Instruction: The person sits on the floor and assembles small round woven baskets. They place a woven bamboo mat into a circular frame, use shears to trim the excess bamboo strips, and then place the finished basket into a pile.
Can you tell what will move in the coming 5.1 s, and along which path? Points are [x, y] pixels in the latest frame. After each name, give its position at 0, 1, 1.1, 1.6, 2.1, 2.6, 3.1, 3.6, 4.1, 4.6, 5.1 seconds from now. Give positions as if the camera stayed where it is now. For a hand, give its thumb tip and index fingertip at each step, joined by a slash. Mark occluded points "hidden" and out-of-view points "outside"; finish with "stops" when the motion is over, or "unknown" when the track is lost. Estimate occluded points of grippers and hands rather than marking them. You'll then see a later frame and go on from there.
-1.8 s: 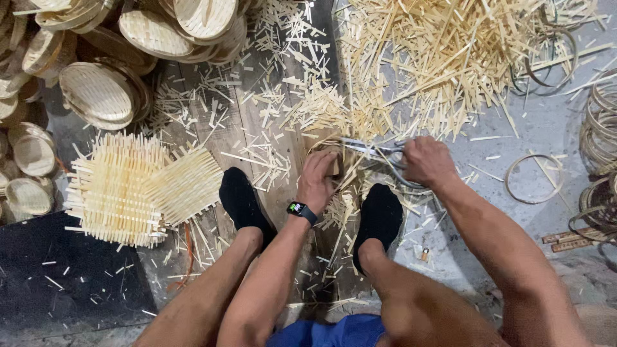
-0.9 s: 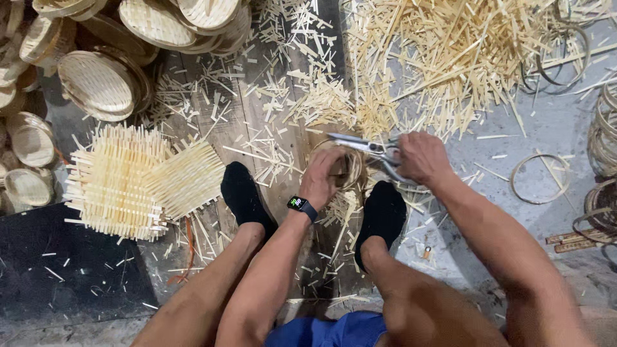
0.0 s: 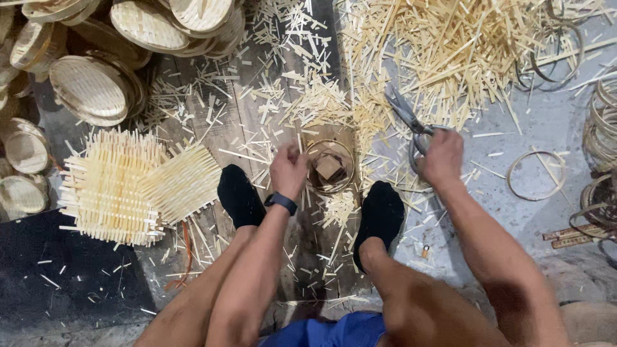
round wooden mold with block handle: [329, 167] [329, 167] [329, 167] [338, 167] [346, 180] [355, 180] [346, 185] [319, 177] [310, 173] [327, 192] hidden
small round woven basket: [331, 184] [339, 185] [339, 186] [331, 160] [319, 163] [309, 90] outside outside outside hidden hidden
woven bamboo mat: [180, 183] [180, 183] [180, 183] [180, 183] [180, 183] [180, 183] [180, 183] [180, 183] [179, 183] [284, 147] [322, 156]
left hand: [306, 155]/[295, 146] [318, 176]/[320, 176] [321, 174]/[321, 180] [326, 167]/[326, 160] [308, 139]/[312, 149] [279, 69]/[277, 63] [326, 147]/[318, 153] [222, 167]/[220, 142] [201, 191]/[190, 164] [282, 180]/[305, 159] [299, 158]/[283, 150]
right hand: [419, 154]/[436, 130] [360, 171]/[358, 175] [359, 169]/[362, 174] [349, 176]/[357, 164] [354, 173]/[354, 170] [367, 172]/[363, 179] [364, 174]/[354, 174] [347, 168]/[342, 166] [344, 167]/[343, 166] [380, 143]/[379, 133] [355, 147]/[359, 145]

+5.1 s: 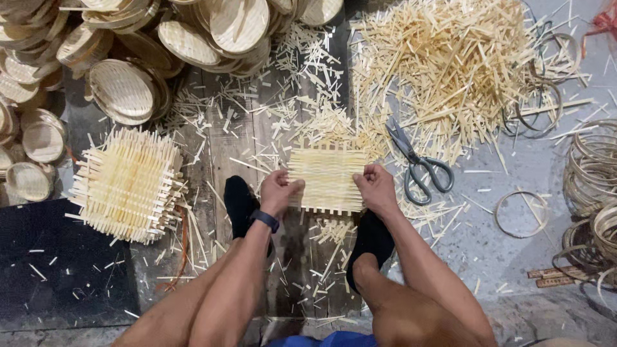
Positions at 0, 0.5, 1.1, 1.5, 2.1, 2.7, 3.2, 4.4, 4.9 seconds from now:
thin bamboo ring: [521, 214] [521, 214] [511, 222] [381, 201] [270, 183] [285, 179] [327, 193] [329, 169] [334, 164]
left hand: [304, 181]/[289, 174] [305, 183]/[298, 184] [289, 172]/[269, 158] [387, 220]/[392, 218] [282, 179]/[316, 206] [266, 163]/[279, 180] [299, 168]/[292, 188] [301, 171]/[298, 165] [306, 167]/[296, 175]
right hand: [355, 176]/[358, 174] [370, 173]/[376, 165] [493, 219]/[492, 218] [437, 221]/[455, 201] [296, 251]/[306, 229] [353, 183]/[343, 173] [356, 180]/[363, 204] [353, 172]/[358, 166] [357, 172]/[366, 173]

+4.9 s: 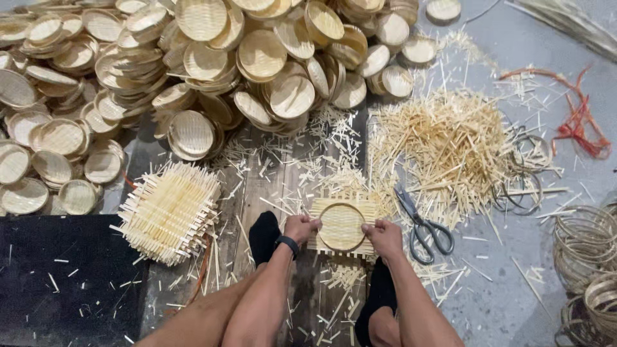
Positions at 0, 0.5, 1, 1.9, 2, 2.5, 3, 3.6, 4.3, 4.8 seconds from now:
large metal shears: [417, 221] [417, 221] [417, 221] [417, 221] [417, 221] [417, 221] [417, 221] [417, 221] [412, 225] [400, 248]
woven bamboo mat: [342, 227] [342, 227] [342, 227] [342, 227] [342, 227] [351, 229] [346, 232] [349, 206] [352, 202] [351, 196]
left hand: [319, 222]/[310, 229] [320, 220]/[307, 216] [321, 221]/[319, 219] [327, 223]/[323, 220] [331, 211]/[329, 204] [350, 203]/[354, 204] [349, 209]/[345, 213] [347, 222]/[346, 208] [340, 229]/[355, 210] [352, 225]/[344, 205]
right hand: [364, 226]/[370, 229] [364, 225]/[378, 218] [365, 225]/[370, 221] [372, 223]/[374, 225] [374, 219]/[378, 228] [342, 248]/[339, 258] [360, 218]/[364, 225] [432, 215]/[439, 209] [418, 248]/[428, 237] [398, 261]/[412, 252]

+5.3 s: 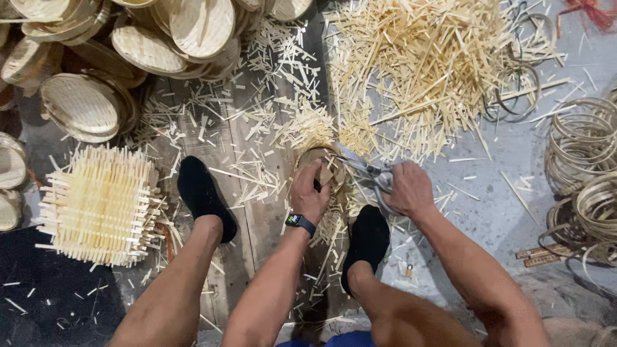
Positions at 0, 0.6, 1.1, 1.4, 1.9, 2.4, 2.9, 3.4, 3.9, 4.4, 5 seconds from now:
large metal shears: [371, 172] [366, 167] [366, 172] [367, 171] [356, 172] [354, 172] [351, 173] [351, 177] [350, 177] [406, 156] [405, 155]
round wooden mold with block handle: [320, 171] [326, 181] [323, 182] [321, 185] [316, 186] [317, 185] [313, 186] [316, 190] [317, 194] stops
woven bamboo mat: [320, 147] [342, 184] [341, 188] [341, 189] [335, 191] [333, 192] [332, 193] [333, 197] [334, 197] [320, 214] [320, 214]
left hand: [325, 184]/[319, 162] [320, 184]/[333, 168] [322, 193]/[320, 170] [320, 194]/[325, 173] [322, 193]/[315, 169] [314, 194]/[310, 170] [324, 190]/[306, 174] [320, 199]/[315, 177] [315, 206]/[324, 184] [296, 183]/[289, 175] [304, 185]/[301, 183]
right hand: [381, 187]/[395, 174] [381, 181]/[394, 172] [385, 177]/[397, 170] [376, 185]/[396, 171] [370, 183]/[386, 170] [371, 182]/[384, 170] [368, 182]/[382, 173] [368, 184]/[380, 172] [365, 184]/[379, 174] [397, 178]/[414, 161] [339, 182]/[344, 192]

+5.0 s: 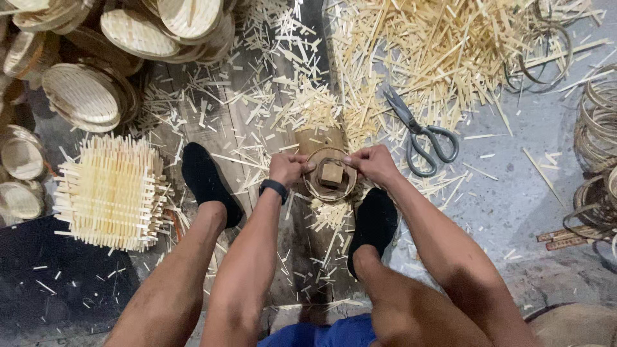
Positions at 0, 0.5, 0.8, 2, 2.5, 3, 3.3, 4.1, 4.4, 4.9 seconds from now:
round wooden mold with block handle: [332, 173] [332, 173] [337, 169] [343, 182] [313, 169] [305, 169] stops
woven bamboo mat: [332, 194] [329, 188] [326, 167] hidden hidden hidden hidden hidden hidden hidden
woven bamboo mat: hidden hidden hidden hidden hidden [118, 164] [128, 153] [139, 141] [152, 138] [108, 133]
left hand: [312, 163]/[309, 160] [313, 182]/[316, 185] [324, 178]/[317, 170] [301, 126]/[300, 131] [258, 160]/[238, 145] [129, 190]/[123, 186] [133, 180]/[121, 175] [83, 182]/[70, 185] [111, 172]/[117, 179] [51, 162]/[50, 166]
right hand: [348, 158]/[354, 168] [346, 176]/[350, 185] [347, 175]/[353, 174] [356, 183]/[355, 181] [331, 173]/[328, 171] [331, 179]/[333, 190] [331, 177]/[333, 189] [329, 179]/[329, 188] stops

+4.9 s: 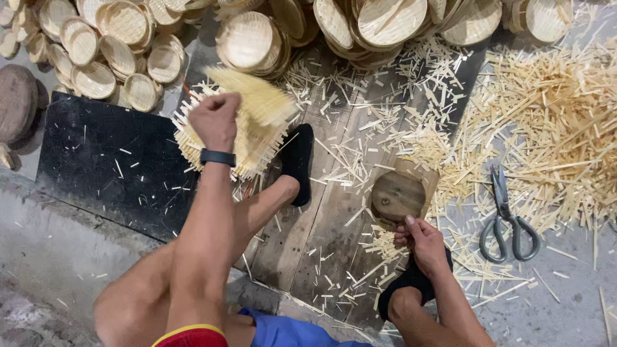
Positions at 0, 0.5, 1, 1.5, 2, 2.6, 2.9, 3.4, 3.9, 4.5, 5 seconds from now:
woven bamboo mat: [253, 96] [250, 120] [252, 121] [251, 123] [257, 128] [255, 115] [303, 106] stops
woven bamboo mat: hidden hidden hidden [230, 129] [238, 129] [263, 129] [386, 167] [404, 194] [397, 192] stops
left hand: [236, 96]/[233, 98] [261, 146]/[255, 145] [234, 122]/[232, 125] [238, 141]/[220, 131] [229, 130]/[221, 130] [242, 114]/[232, 107] [352, 168]/[351, 165] [379, 188]/[374, 184] [370, 188]/[361, 175] [333, 167]/[329, 161] [309, 145]/[304, 142]
right hand: [411, 218]/[403, 228] [411, 217]/[403, 227] [410, 217]/[401, 227] [410, 219]/[401, 229] [411, 219]/[403, 231] [408, 219]/[401, 224] [447, 209]/[434, 202] [430, 204]/[431, 206] [459, 212]/[467, 209] outside outside

